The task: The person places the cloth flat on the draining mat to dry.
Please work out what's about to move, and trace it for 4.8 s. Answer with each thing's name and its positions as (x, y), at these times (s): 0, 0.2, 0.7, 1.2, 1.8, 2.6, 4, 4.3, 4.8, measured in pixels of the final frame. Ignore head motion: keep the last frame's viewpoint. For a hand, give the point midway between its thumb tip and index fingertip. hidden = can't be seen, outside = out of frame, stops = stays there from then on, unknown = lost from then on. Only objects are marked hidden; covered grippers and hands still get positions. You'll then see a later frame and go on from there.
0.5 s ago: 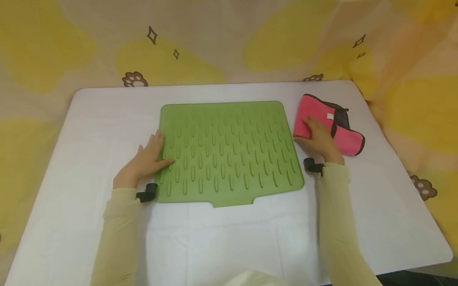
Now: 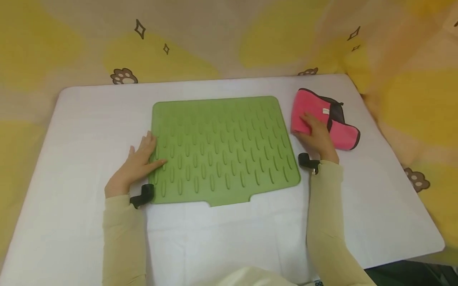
pink cloth with dark trim: (323, 120) (323, 119) (324, 119) (323, 118) (316, 118) (298, 118) (275, 123) (270, 124) (254, 129)
right hand: (295, 122) (299, 121) (300, 120) (302, 117) (296, 118) (281, 122) (255, 127) (251, 129) (238, 140)

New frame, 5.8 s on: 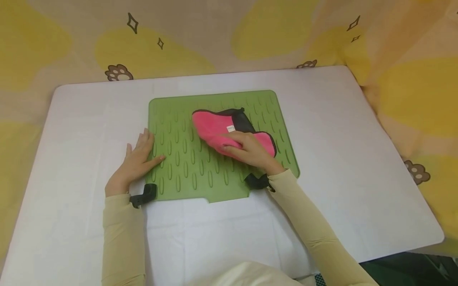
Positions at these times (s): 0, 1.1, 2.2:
pink cloth with dark trim: (230, 133) (215, 148) (211, 156)
right hand: (218, 146) (205, 165) (208, 135)

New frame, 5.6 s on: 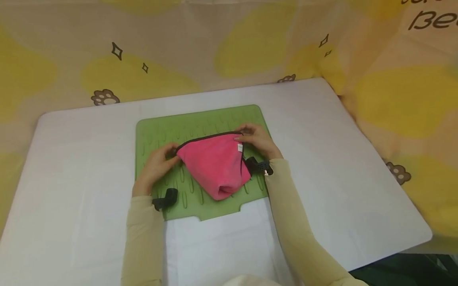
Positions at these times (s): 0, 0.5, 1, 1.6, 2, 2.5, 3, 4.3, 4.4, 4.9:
pink cloth with dark trim: (215, 163) (215, 162) (215, 160) (214, 161) (212, 159) (207, 154) (209, 151) (201, 156) (201, 156) (209, 146)
left hand: (178, 154) (181, 151) (177, 149) (181, 153) (173, 148) (164, 142) (171, 147) (155, 145) (155, 144) (160, 145)
right hand: (232, 136) (231, 137) (231, 137) (231, 136) (232, 134) (234, 129) (236, 126) (236, 130) (237, 131) (248, 119)

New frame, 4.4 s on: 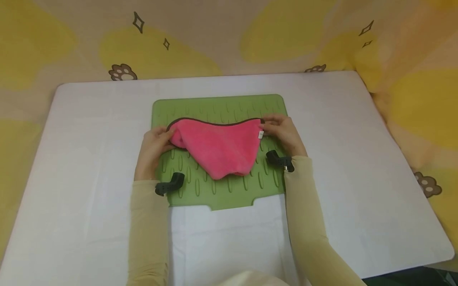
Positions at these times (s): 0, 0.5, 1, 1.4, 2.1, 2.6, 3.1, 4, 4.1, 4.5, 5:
pink cloth with dark trim: (219, 146) (228, 137) (225, 136) (221, 138) (221, 144) (218, 144) (215, 140) stops
left hand: (172, 130) (177, 131) (172, 129) (161, 122) (167, 125) (162, 123) (156, 121) stops
right hand: (258, 122) (272, 111) (270, 109) (272, 108) (265, 114) (261, 118) (263, 118) stops

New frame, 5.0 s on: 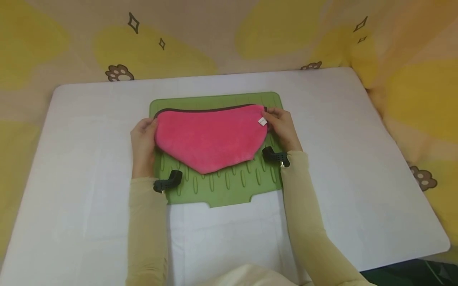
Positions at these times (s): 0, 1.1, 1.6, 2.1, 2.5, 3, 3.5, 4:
pink cloth with dark trim: (212, 137) (213, 121) (214, 119) (213, 122) stops
left hand: (154, 119) (161, 105) (160, 102) (156, 121) (166, 133) (169, 131) (170, 134) (167, 131)
right hand: (260, 113) (260, 97) (260, 97) (266, 113) (262, 117) stops

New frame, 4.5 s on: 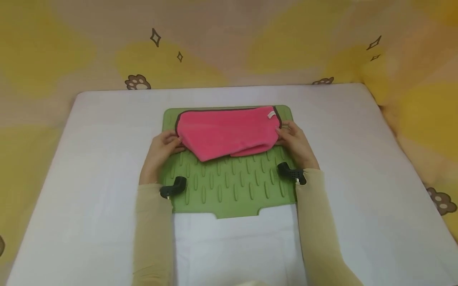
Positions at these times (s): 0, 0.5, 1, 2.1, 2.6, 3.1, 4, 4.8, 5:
left hand: (179, 138) (182, 142) (183, 138) (185, 142) (179, 139) (179, 139) (183, 155) stops
right hand: (273, 127) (271, 135) (271, 136) (270, 135) (271, 135) (273, 134) (270, 135) (268, 150) (268, 151)

